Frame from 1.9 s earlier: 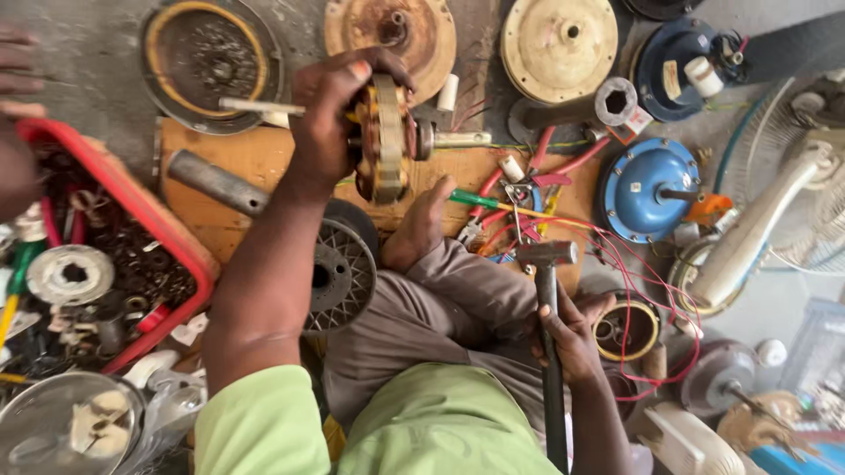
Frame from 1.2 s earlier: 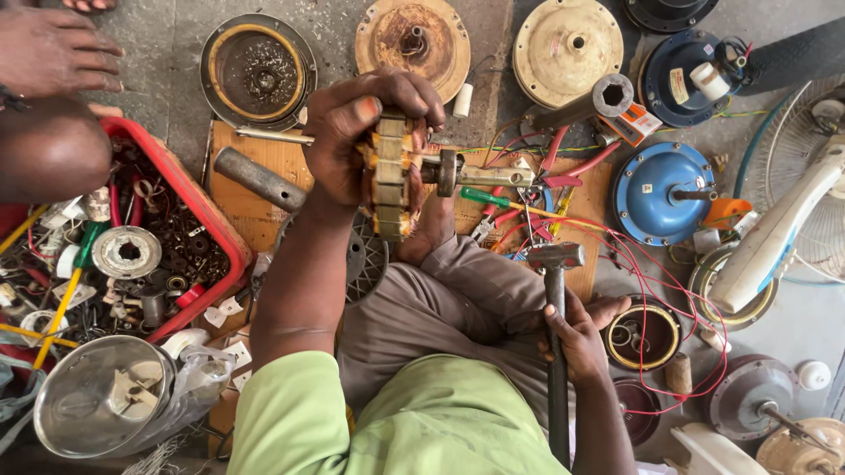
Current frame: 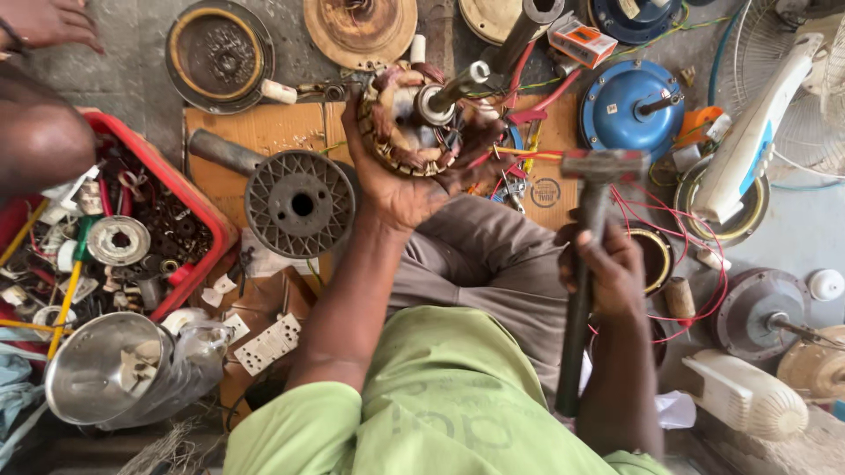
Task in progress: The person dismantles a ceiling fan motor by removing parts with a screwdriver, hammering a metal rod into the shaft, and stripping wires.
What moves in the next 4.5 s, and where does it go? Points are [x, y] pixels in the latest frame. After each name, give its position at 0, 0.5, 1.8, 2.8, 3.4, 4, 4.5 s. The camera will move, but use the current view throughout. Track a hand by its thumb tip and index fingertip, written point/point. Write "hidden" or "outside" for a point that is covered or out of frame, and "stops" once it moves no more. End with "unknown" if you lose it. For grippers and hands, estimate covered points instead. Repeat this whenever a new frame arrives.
fan motor stator with copper coils and shaft: [416, 121] [435, 168] [400, 192] [395, 177] [408, 160] [403, 178] [417, 201]
hammer with dark handle: [585, 257] [612, 255] [565, 295] [577, 263] [645, 248] [485, 270] hidden
left hand: [348, 89]/[429, 73] [368, 143]/[469, 130] [329, 172]/[405, 156] [323, 141]/[415, 131] [338, 125]/[437, 118] [398, 249]/[392, 115] [405, 257]/[402, 98]
right hand: [584, 233]/[576, 215] [597, 241]/[630, 151] [520, 286]/[523, 247] [526, 263]/[527, 215] [634, 253]/[700, 178] [473, 281]/[473, 269] [434, 302]/[490, 151]

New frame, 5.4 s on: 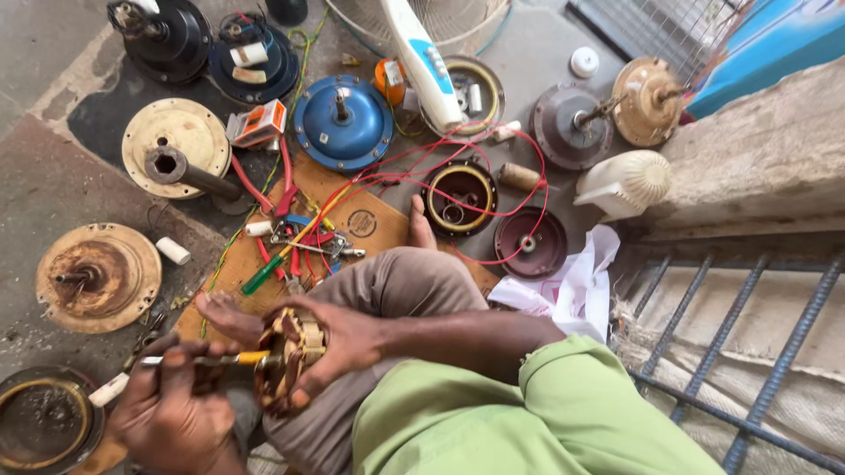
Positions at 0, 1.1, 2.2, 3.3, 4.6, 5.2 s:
fan motor stator with copper coils and shaft: [291, 359] [262, 343] [253, 335] [185, 243] [211, 229] [212, 229]
hammer with dark handle: hidden [399, 334] [399, 334] [369, 295] [221, 182] [239, 165]
left hand: [177, 353]/[177, 342] [269, 360]/[237, 308] [282, 381]/[225, 312] [226, 245]/[143, 240] [241, 234]/[156, 224] [240, 237]/[158, 226]
right hand: [306, 397]/[270, 315] [321, 373]/[261, 291] [308, 361]/[291, 301] [342, 296]/[343, 296] [211, 161]/[234, 164] [232, 135]/[244, 143]

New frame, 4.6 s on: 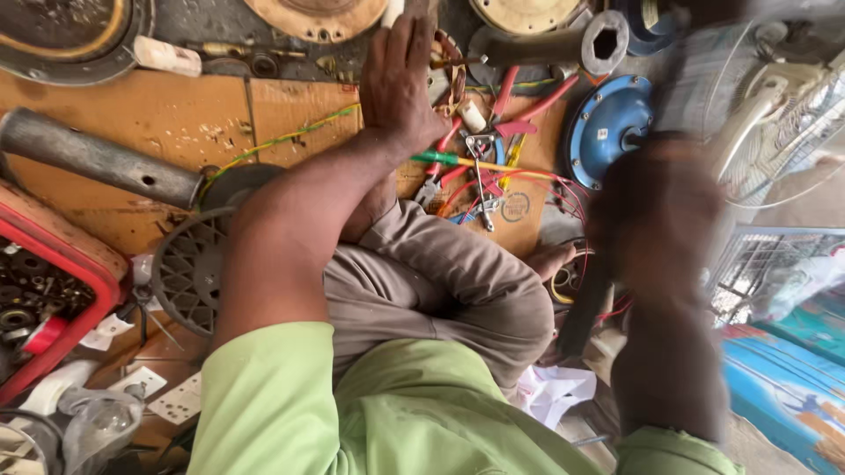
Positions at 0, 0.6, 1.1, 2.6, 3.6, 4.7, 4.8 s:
fan motor stator with copper coils and shaft: [438, 73] [440, 75] [444, 70] [442, 123] [440, 317] [419, 368] [412, 359]
hammer with dark handle: [634, 198] [710, 262] [709, 238] [453, 321] [453, 321] [446, 292] [457, 301]
left hand: [440, 102]/[421, 6] [438, 105]/[419, 11] [436, 104]/[425, 10] [449, 167]/[436, 60] [433, 349]/[452, 307] [342, 376]/[442, 296] [332, 356]/[433, 293]
right hand: [646, 165]/[632, 174] [755, 256]/[735, 256] [764, 215]/[730, 189] [514, 219]/[510, 186] [488, 312]/[472, 276] [417, 268]/[422, 241] [433, 279]/[432, 252]

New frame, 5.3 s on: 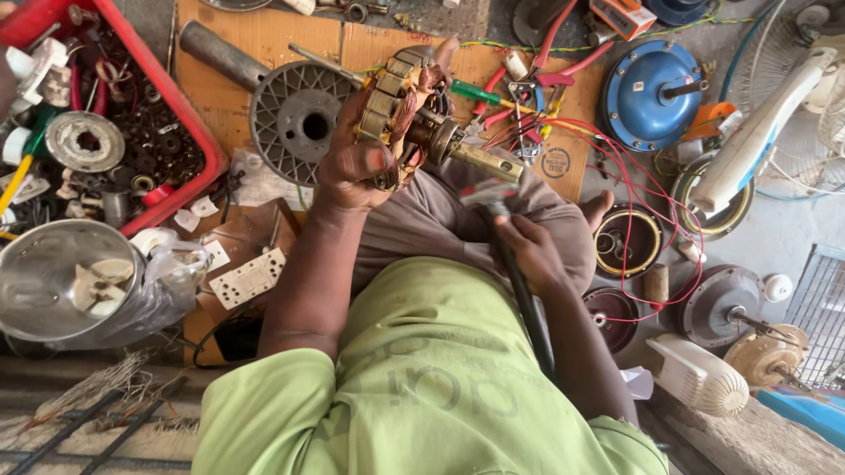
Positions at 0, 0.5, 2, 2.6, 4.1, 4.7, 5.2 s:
fan motor stator with copper coils and shaft: [400, 116] [381, 112] [387, 122] [354, 120] [451, 144] [426, 182] [428, 183]
left hand: [379, 162]/[419, 64] [356, 160]/[401, 53] [378, 175]/[393, 57] [326, 129]/[368, 76] [376, 101]/[462, 59] [377, 169]/[455, 78] [394, 156]/[447, 136]
right hand: [502, 221]/[493, 233] [480, 198]/[481, 152] [458, 169]/[460, 141] [464, 207]/[465, 108] [555, 33]/[564, 28] [561, 126]/[579, 87] [487, 183]/[487, 105]

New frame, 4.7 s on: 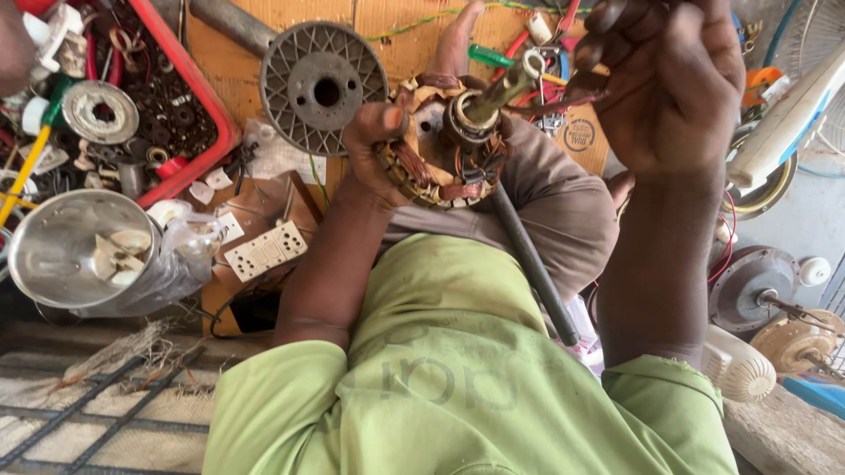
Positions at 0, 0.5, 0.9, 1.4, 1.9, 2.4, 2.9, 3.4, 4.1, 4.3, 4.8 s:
fan motor stator with copper coils and shaft: [441, 142] [443, 146] [443, 145] [434, 140] [417, 138] [403, 141] [405, 141] [400, 146] [407, 116] [421, 116] [374, 94]
hammer with dark handle: [523, 248] [523, 248] [523, 248] [523, 248] [523, 248] [523, 248] [525, 241] [514, 227] stops
left hand: [388, 125]/[474, 28] [408, 116]/[464, 96] [396, 103]/[470, 49] [383, 94]/[424, 100] [346, 80]/[454, 104] [338, 90]/[426, 99] [324, 88]/[439, 96] [326, 79]/[441, 81] [333, 77]/[431, 66] [359, 77]/[410, 68] [234, 76]/[228, 51]
right hand: [590, 78]/[611, 34] [506, 145]/[508, 58] [537, 106]/[547, 54] [531, 58]/[500, 44] [524, 90]/[515, 72] [516, 88]/[505, 77] [497, 195]/[509, 186] [552, 141]/[530, 125] [439, 203]/[435, 193] [490, 93]/[488, 67] unknown

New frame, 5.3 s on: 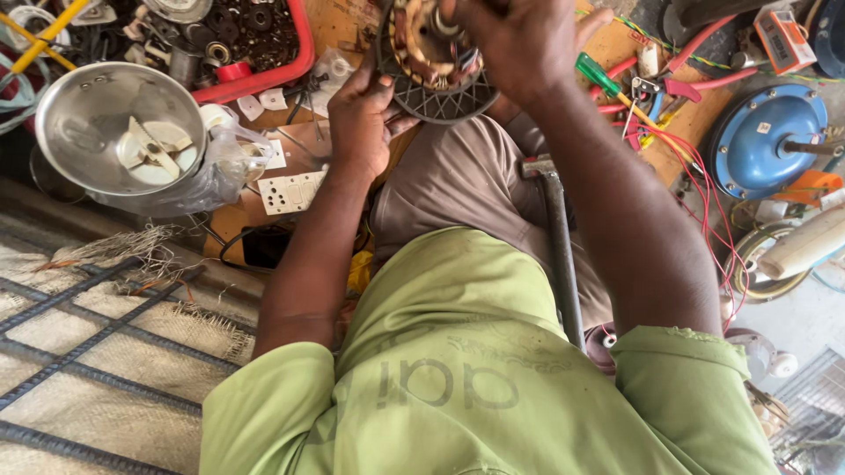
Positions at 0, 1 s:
fan motor stator with copper coils and shaft: [433, 40] [447, 71]
grey plastic lattice spool: [440, 63] [471, 81]
left hand: [387, 79]/[380, 41] [416, 119]/[404, 58]
right hand: [451, 7]/[472, 14] [650, 162]/[651, 157]

